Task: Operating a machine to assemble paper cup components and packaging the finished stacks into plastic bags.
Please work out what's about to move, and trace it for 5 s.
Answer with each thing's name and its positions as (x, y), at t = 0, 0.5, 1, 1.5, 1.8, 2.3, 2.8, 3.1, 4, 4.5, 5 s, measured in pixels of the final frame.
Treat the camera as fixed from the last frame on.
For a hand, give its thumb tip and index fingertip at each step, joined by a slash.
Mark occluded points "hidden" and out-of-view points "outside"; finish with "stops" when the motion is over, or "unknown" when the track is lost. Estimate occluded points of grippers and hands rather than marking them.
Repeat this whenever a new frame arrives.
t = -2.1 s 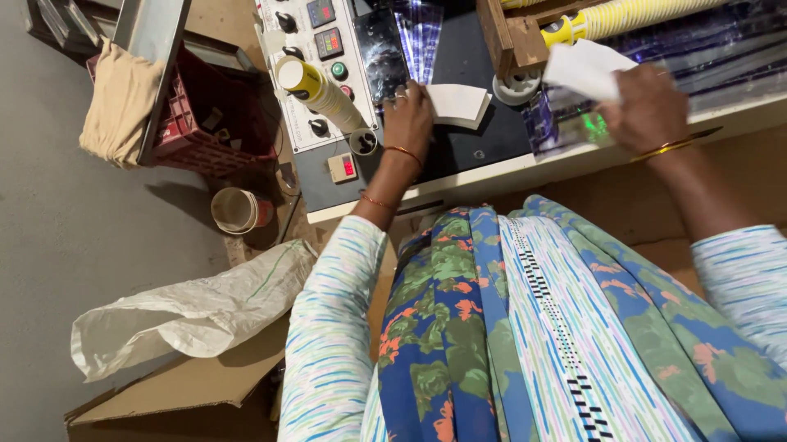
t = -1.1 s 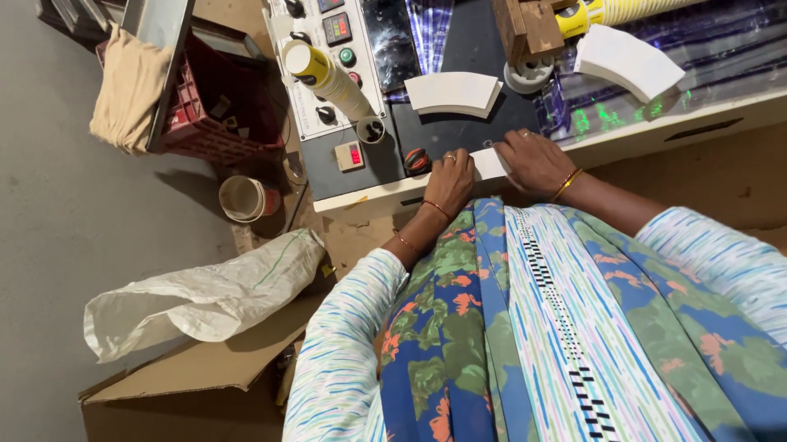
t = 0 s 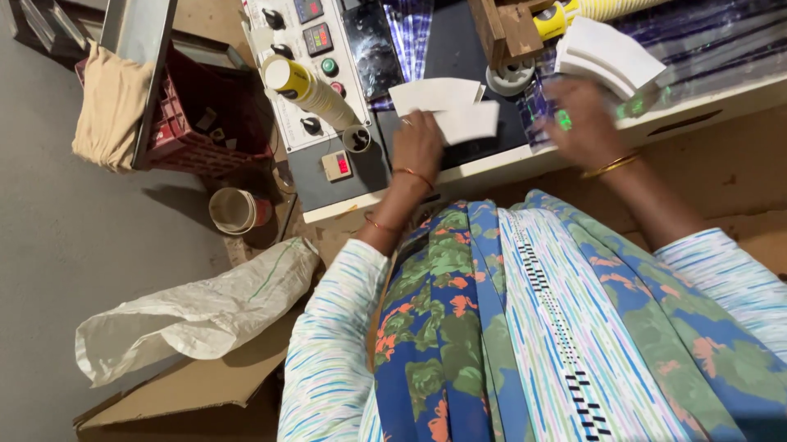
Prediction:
stack of white curved paper blanks: (607, 59) (607, 59) (607, 59) (607, 59) (607, 59) (607, 59) (607, 59) (585, 101) (580, 162) (511, 178) (493, 192)
left hand: (430, 131)/(427, 122) (460, 173)/(458, 167) (418, 91)/(416, 69) (440, 153)/(437, 140) (452, 188)/(448, 181) (460, 185)/(459, 182) (506, 177)/(521, 153) (555, 103)/(569, 70) (545, 192)/(561, 132) (486, 197)/(486, 163) (509, 192)/(490, 146)
right hand: (540, 128)/(548, 96) (505, 171)/(498, 155) (617, 86)/(647, 51) (507, 172)/(506, 127) (498, 188)/(486, 162) (507, 201)/(498, 176) (554, 206)/(574, 163) (584, 132)/(606, 84) (578, 188)/(575, 132) (532, 193)/(507, 152) (507, 214)/(469, 182)

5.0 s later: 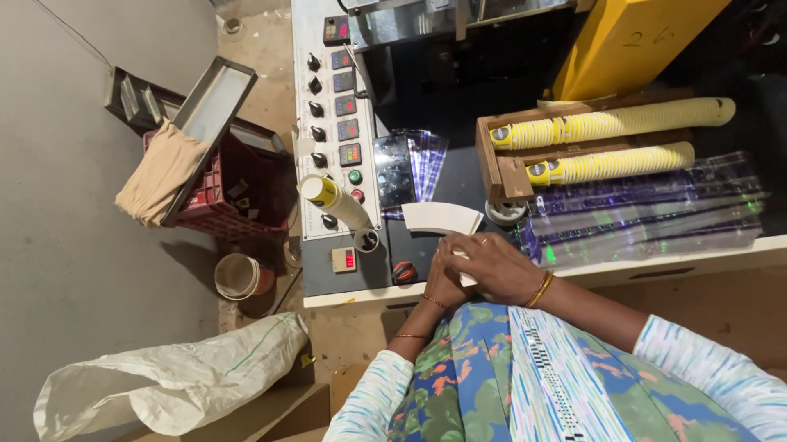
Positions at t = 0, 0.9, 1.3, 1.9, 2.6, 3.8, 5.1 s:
stack of white curved paper blanks: (466, 269) (431, 171) (436, 164) (506, 165) (496, 261) hidden hidden
left hand: (484, 278)/(467, 240) (426, 198)/(406, 182) (427, 188)/(394, 167) (531, 271)/(521, 232) (479, 278)/(480, 249) outside (431, 202)/(442, 175)
right hand: (475, 284)/(445, 255) (463, 201)/(491, 143) (471, 258)/(479, 206) (513, 204)/(531, 173) (516, 278)/(497, 247) (665, 279)/(673, 263) (595, 225)/(586, 213)

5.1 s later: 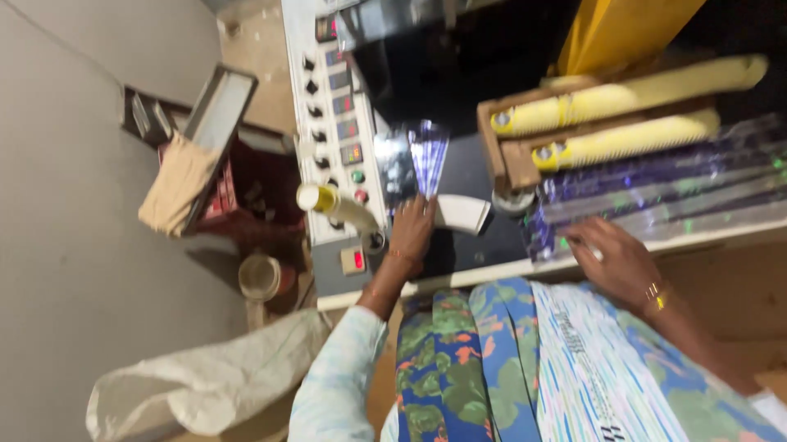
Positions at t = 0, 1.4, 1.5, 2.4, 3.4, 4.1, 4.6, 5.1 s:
left hand: (423, 222)/(432, 195) (436, 229)/(437, 209) (422, 217)/(420, 201) (463, 275)/(460, 269) (435, 249)/(434, 234) (465, 281)/(464, 278) (417, 221)/(418, 207) (448, 280)/(444, 259)
right hand: (574, 246)/(566, 234) (542, 252)/(539, 222) (563, 236)/(558, 207) (496, 266)/(485, 249) (504, 258)/(499, 224) (504, 285)/(497, 270) (566, 220)/(576, 193) (484, 280)/(469, 246)

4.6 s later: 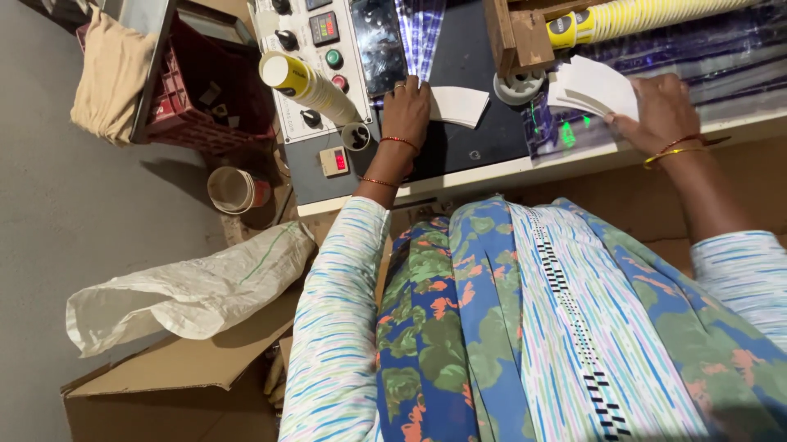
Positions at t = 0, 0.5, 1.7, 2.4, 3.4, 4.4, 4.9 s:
stack of white curved paper blanks: (450, 104) (450, 104) (465, 141) (472, 181) (624, 119) (468, 97) (446, 103)
left hand: (420, 105)/(423, 85) (453, 186)/(451, 160) (435, 157)/(437, 130) (452, 186)/(449, 174) (549, 129)/(573, 92) (440, 119)/(443, 92) (460, 115)/(444, 77)
right hand: (608, 123)/(632, 87) (498, 192)/(487, 148) (558, 144)/(565, 111) (492, 196)/(482, 159) (572, 133)/(586, 95) (479, 120)/(461, 83) (450, 119)/(427, 75)

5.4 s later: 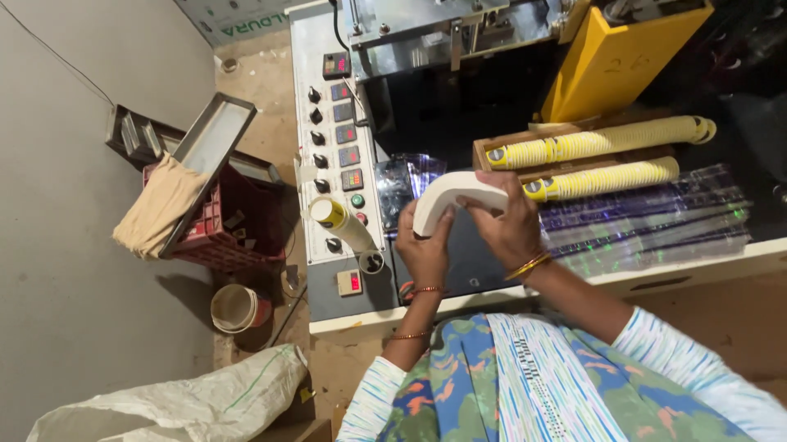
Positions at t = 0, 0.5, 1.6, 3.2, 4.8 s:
stack of white curved paper blanks: (457, 190) (471, 172) (505, 203) hidden hidden
left hand: (453, 214)/(430, 201) (455, 203)/(433, 174) (524, 287)/(524, 248) outside unknown
right hand: (464, 210)/(482, 182) (491, 185)/(541, 131) (521, 234)/(528, 218) (670, 315)/(685, 300) outside

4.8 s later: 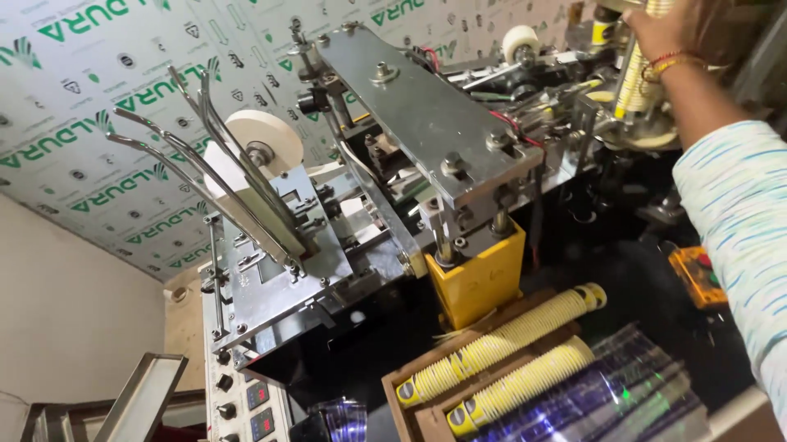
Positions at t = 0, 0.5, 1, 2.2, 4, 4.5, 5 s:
long stack of yellow paper cups: (644, 61) (659, 100) (684, 162) (488, 373) stops
short stack of yellow paper cups: hidden (659, 61) hidden hidden (589, 179) (581, 309) (581, 329)

